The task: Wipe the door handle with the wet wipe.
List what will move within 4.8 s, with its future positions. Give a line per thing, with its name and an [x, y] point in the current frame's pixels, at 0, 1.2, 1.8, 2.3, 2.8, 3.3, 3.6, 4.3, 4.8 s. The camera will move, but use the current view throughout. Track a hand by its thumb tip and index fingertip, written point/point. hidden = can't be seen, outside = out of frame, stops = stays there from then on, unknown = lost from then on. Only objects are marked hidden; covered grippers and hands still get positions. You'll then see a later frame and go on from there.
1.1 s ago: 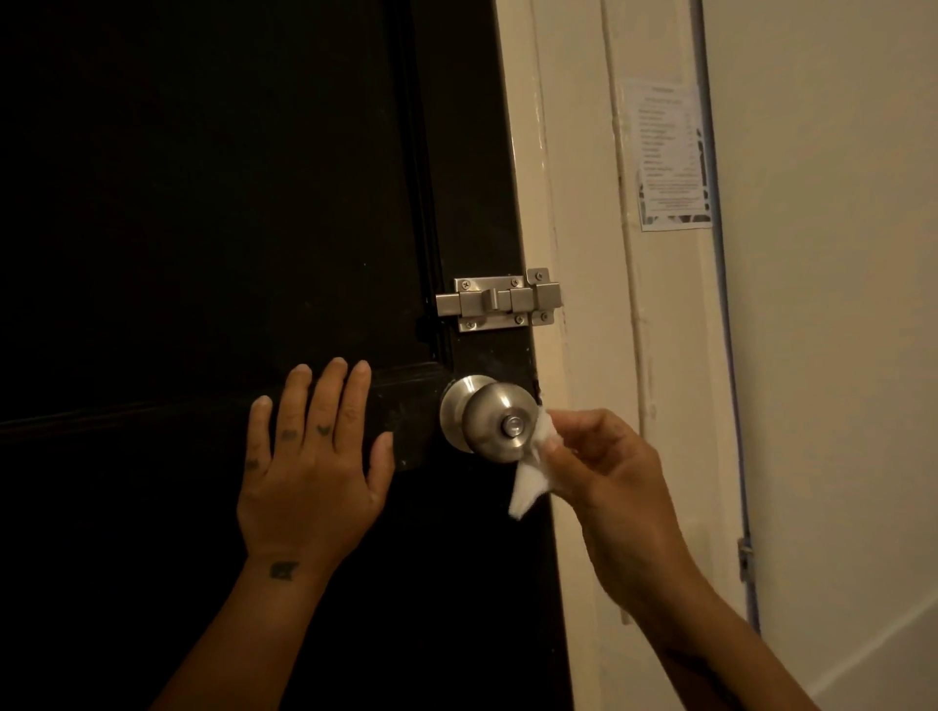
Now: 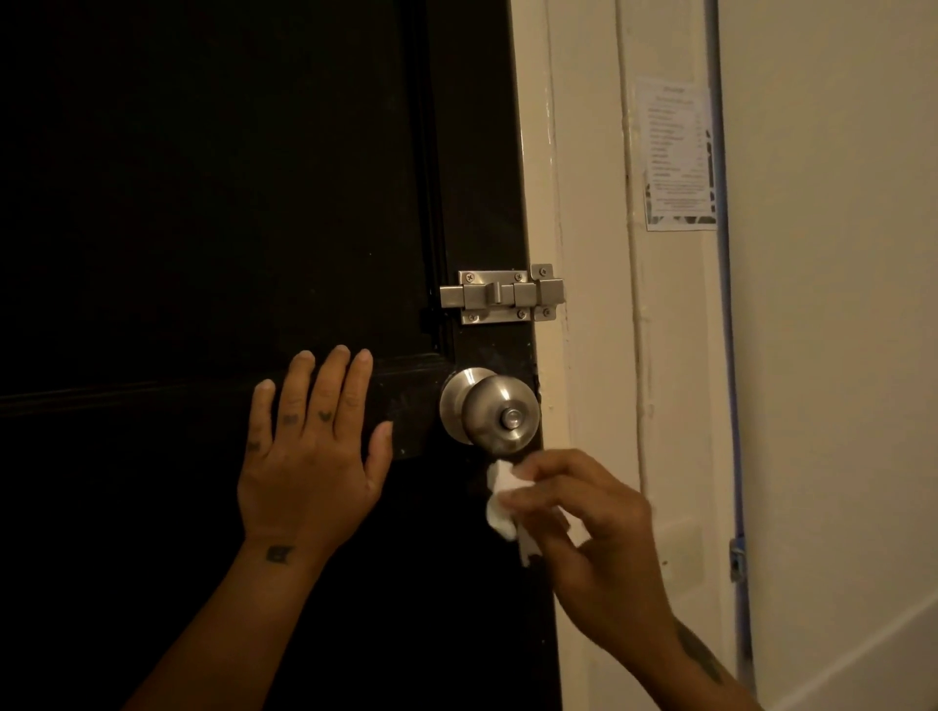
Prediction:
white wet wipe: [507, 504] [519, 375] [541, 408] [516, 467] [536, 449] [493, 419] [530, 376] [556, 464] [638, 634]
left hand: [374, 415]/[343, 349] [374, 416]/[344, 350] [373, 415]/[344, 348] [374, 414]/[344, 350] [374, 415]/[344, 349] [374, 416]/[344, 350] [374, 415]/[343, 349] [376, 418]/[346, 353] outside/[604, 614]
right hand: [515, 497]/[502, 490] [520, 376]/[503, 339] [543, 391]/[523, 373] [515, 464]/[523, 424] [540, 424]/[540, 399] [475, 405]/[479, 375] [520, 363]/[500, 343] [559, 456]/[549, 430] [649, 650]/[651, 606]

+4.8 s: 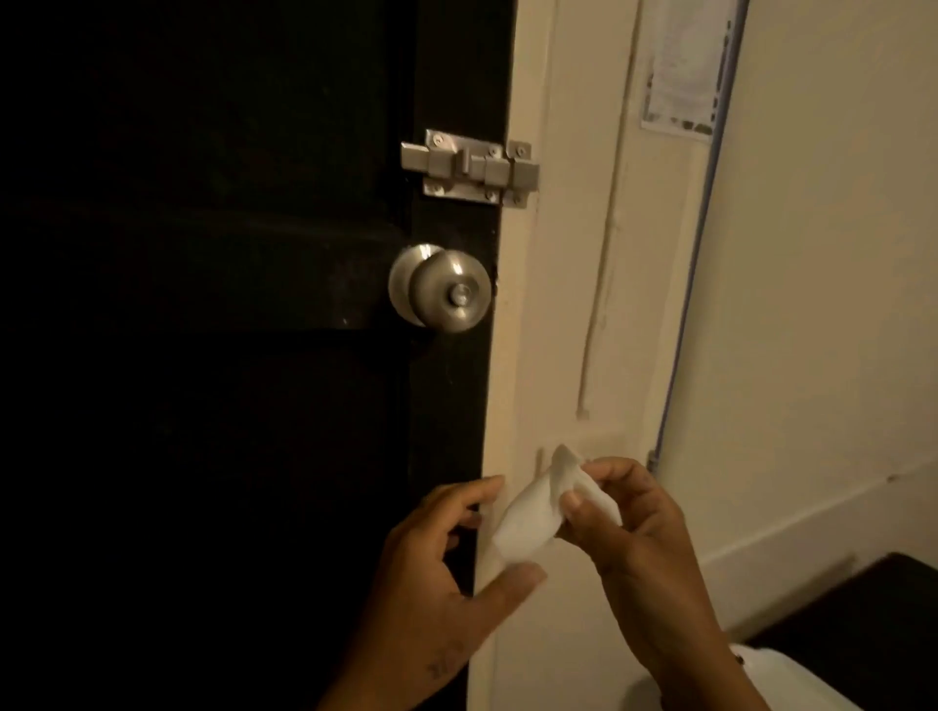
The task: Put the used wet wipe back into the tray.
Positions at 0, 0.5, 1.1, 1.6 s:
white wet wipe: [548, 503] [712, 626] [826, 705] [814, 696]
left hand: [548, 574]/[521, 484] [693, 610]/[700, 604] [787, 689]/[794, 690] [774, 678]/[779, 670]
right hand: [554, 513]/[565, 483] [726, 631]/[725, 631] [863, 710]/[853, 700] [848, 702]/[833, 689]

